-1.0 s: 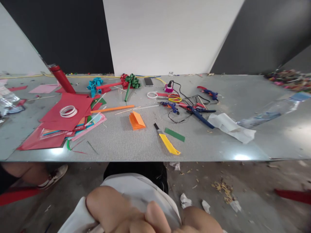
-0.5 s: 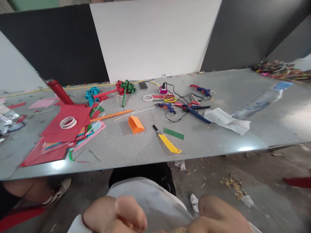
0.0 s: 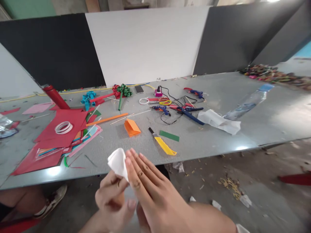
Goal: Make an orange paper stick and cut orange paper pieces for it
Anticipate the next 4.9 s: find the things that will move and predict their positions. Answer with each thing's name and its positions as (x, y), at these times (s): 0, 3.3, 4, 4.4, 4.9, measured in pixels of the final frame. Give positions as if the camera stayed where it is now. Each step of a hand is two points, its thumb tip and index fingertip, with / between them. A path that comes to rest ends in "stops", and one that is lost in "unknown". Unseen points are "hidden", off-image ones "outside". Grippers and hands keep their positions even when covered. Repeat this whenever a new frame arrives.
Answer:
folded orange paper stack: (132, 127) (135, 129) (135, 129) (135, 129) (135, 120)
left hand: (136, 191)/(136, 188) (133, 126)/(136, 122) (133, 123)/(132, 114) (132, 120)/(131, 116) (126, 114)/(130, 115)

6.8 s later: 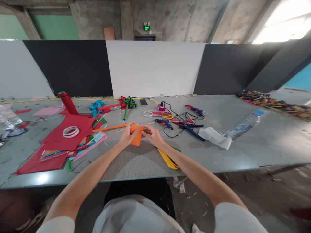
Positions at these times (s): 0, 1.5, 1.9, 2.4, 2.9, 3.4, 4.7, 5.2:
folded orange paper stack: (137, 135) (138, 135) (138, 135) (140, 136) (141, 130) (139, 129) (138, 139) (139, 140)
yellow utility knife: (167, 160) (167, 160) (167, 160) (167, 160) (167, 160) (167, 160) (151, 159) (149, 156)
left hand: (138, 130)/(135, 123) (138, 132)/(138, 127) (137, 131)/(139, 133) (140, 132)/(140, 136) (139, 131)/(139, 136) (138, 129)/(137, 134) (136, 136)/(142, 135) (136, 137)/(143, 135)
right hand: (141, 133)/(140, 127) (144, 132)/(137, 127) (142, 131)/(140, 126) (144, 127)/(148, 135) (143, 129)/(146, 136) (139, 134)/(143, 140) (156, 165)/(148, 154) (153, 161)/(147, 151)

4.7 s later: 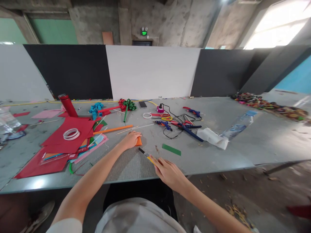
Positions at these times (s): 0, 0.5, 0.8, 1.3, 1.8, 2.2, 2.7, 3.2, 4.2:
yellow utility knife: (152, 160) (150, 157) (148, 156) (146, 155) (146, 154) (147, 153) (148, 149) (150, 147) (149, 145)
left hand: (136, 138)/(143, 137) (137, 139)/(143, 136) (141, 140)/(142, 137) (141, 142)/(142, 135) stops
right hand: (157, 166)/(149, 155) (154, 162)/(148, 153) (150, 161)/(146, 151) (148, 161)/(146, 151) (148, 159)/(146, 150) (149, 157)/(147, 149) (150, 153)/(147, 146) (153, 151)/(148, 145) (150, 148)/(146, 143)

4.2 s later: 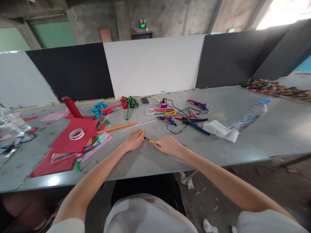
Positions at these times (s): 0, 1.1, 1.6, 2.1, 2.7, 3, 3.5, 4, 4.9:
yellow utility knife: (153, 142) (151, 139) (149, 136) (149, 136) (148, 137) (148, 137) (147, 138) (157, 133) (173, 136)
left hand: (142, 138)/(143, 132) (142, 138)/(143, 131) (142, 138)/(143, 131) (142, 137)/(141, 129) (141, 137)/(140, 129) (141, 137)/(140, 130) (142, 137)/(140, 130) (142, 137)/(139, 130) (139, 133)/(140, 125)
right hand: (153, 144)/(149, 139) (151, 140)/(149, 136) (151, 138)/(149, 136) (151, 138)/(148, 135) (149, 139)/(147, 135) (149, 140)/(147, 135) (149, 141)/(147, 135) (158, 136)/(158, 130) (141, 131)/(141, 130)

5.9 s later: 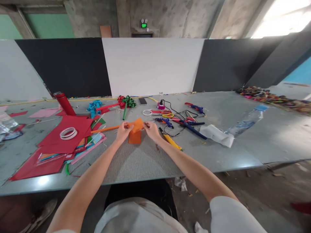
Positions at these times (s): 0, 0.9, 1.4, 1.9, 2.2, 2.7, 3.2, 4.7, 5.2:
blue hot glue gun: (165, 121) (165, 121) (165, 121) (165, 121) (165, 121) (165, 121) (167, 121) (166, 106) (148, 115)
left hand: (132, 126)/(130, 123) (134, 126)/(135, 125) (138, 126)/(138, 125) (137, 126)/(137, 125) (135, 124)/(136, 126) (135, 126)/(135, 127) (131, 123)/(131, 131) (132, 125)/(131, 130) (133, 124)/(133, 128)
right hand: (143, 125)/(142, 125) (145, 123)/(144, 123) (145, 125)/(143, 122) (140, 126)/(142, 124) (141, 125)/(142, 124) (142, 124)/(142, 124) (157, 120)/(156, 117) (165, 110)/(168, 112) (147, 120)/(151, 119)

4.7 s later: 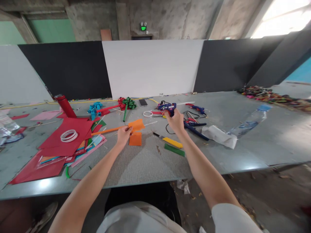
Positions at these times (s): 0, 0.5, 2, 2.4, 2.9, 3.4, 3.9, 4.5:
blue hot glue gun: (167, 107) (149, 117) (145, 120) (144, 120) (145, 119) (147, 118) (149, 116) (150, 115)
right hand: (166, 111)/(169, 113) (148, 121)/(152, 120) (147, 124)/(148, 121) (147, 124)/(148, 122) (148, 124)/(149, 123) (149, 123)/(149, 122) (151, 122)/(152, 121) (153, 121)/(153, 120)

